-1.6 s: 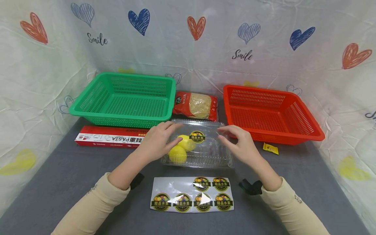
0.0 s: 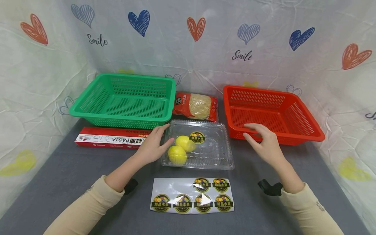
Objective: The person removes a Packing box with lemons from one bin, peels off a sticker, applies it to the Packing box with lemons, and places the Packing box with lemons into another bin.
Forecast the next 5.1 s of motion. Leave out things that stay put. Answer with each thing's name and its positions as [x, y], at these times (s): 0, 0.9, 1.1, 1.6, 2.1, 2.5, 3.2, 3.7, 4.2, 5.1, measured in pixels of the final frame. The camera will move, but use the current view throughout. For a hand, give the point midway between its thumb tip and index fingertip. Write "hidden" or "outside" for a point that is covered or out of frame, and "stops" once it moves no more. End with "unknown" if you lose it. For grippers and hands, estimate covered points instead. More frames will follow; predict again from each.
clear plastic box with lemons: [197, 144] [197, 144] [197, 144] [197, 144] [197, 144] [198, 145] [199, 145] [199, 146] [200, 149] [218, 121]
left hand: [170, 132] [170, 131] [171, 130] [171, 130] [171, 130] [171, 131] [172, 132] [171, 131] [170, 129] [186, 100]
right hand: [244, 131] [263, 132] [266, 134] [274, 137] [275, 136] [280, 132] stops

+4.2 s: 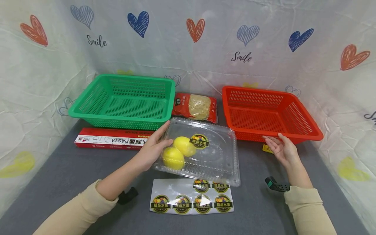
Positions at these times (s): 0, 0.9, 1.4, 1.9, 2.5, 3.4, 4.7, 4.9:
clear plastic box with lemons: [199, 149] [217, 122] [237, 111] [251, 108] [258, 105] [262, 110] [260, 113] [259, 113]
left hand: [170, 130] [185, 101] [205, 91] [220, 89] [229, 88] [236, 99] [238, 103] [238, 103]

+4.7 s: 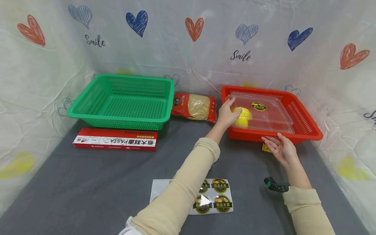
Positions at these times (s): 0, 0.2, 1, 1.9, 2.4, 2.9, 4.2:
left hand: [237, 102] [237, 102] [242, 106] [247, 110] [249, 115] [247, 119] [247, 119]

